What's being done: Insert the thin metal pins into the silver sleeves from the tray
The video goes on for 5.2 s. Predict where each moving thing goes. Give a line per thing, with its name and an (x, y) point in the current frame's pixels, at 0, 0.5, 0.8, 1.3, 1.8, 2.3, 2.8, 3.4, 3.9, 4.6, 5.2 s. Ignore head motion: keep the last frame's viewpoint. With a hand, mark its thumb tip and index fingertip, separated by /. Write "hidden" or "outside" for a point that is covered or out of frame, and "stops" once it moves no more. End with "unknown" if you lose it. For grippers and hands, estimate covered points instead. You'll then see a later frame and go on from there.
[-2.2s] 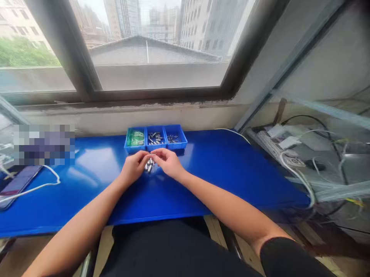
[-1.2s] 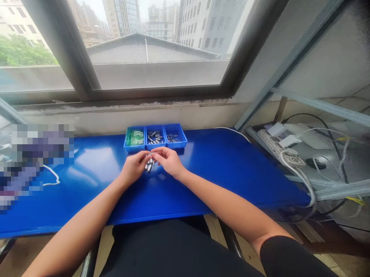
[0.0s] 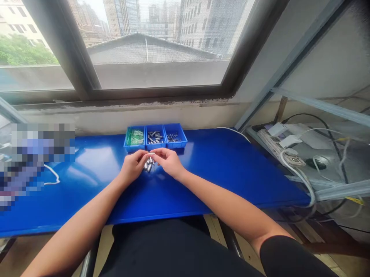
thin metal pin with sleeve: (150, 153) (151, 154) (151, 154) (164, 142) hidden hidden hidden hidden hidden hidden hidden
thin metal pin with sleeve: hidden hidden hidden hidden hidden (166, 151) (164, 152) (156, 149) (152, 154) (151, 151) (151, 151)
right hand: (151, 155)/(150, 154) (151, 154)/(151, 157) (152, 154)/(152, 153) (166, 141)/(166, 141) (169, 155)/(168, 154) (168, 153)/(167, 152) (167, 152)/(166, 154) (157, 148)/(157, 149) (151, 157)/(153, 154) (153, 152)/(154, 151) (154, 152)/(154, 151)

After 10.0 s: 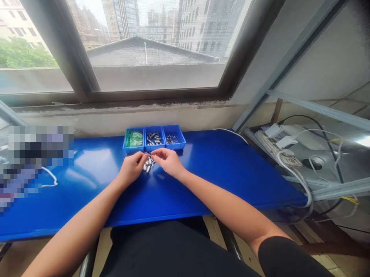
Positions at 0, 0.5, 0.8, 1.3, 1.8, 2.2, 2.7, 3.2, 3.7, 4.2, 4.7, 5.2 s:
left hand: (148, 156)/(145, 163) (148, 158)/(148, 156) (148, 157)/(148, 160) (149, 158)/(148, 157) (149, 158)/(147, 161) (149, 158)/(149, 157) (148, 158)/(148, 160) (152, 162)/(150, 156) (148, 157)/(148, 158) (148, 158)/(149, 156) (149, 158)/(149, 156) (147, 157)/(148, 159)

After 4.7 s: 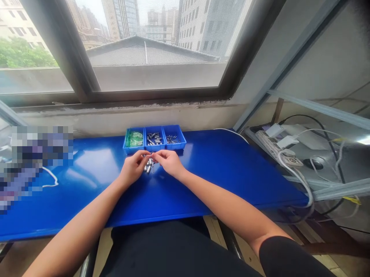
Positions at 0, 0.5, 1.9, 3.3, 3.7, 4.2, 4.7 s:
thin metal pin with sleeve: (151, 155) (150, 155) (152, 155) (163, 146) hidden hidden hidden
right hand: (151, 154)/(153, 159) (151, 157)/(151, 156) (152, 156)/(153, 153) (162, 145)/(162, 146) (172, 141)/(172, 139) (154, 166)/(149, 163) (154, 168)/(150, 165)

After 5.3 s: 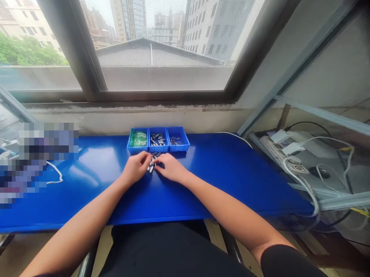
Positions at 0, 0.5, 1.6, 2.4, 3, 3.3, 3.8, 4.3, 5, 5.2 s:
right hand: (155, 168)/(152, 165) (160, 165)/(153, 165) (155, 157)/(157, 154) stops

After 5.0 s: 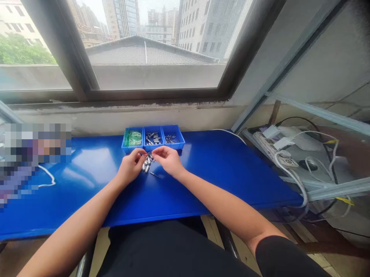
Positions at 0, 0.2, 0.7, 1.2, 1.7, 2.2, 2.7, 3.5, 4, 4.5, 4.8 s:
right hand: (151, 155)/(154, 154) (151, 156)/(153, 154) (151, 155)/(154, 153) (150, 158)/(150, 156) (151, 155)/(153, 152) (149, 157)/(151, 154) (151, 155)/(150, 156) (152, 151)/(152, 160) (151, 154)/(152, 157) (151, 152)/(153, 161) (153, 149)/(154, 158)

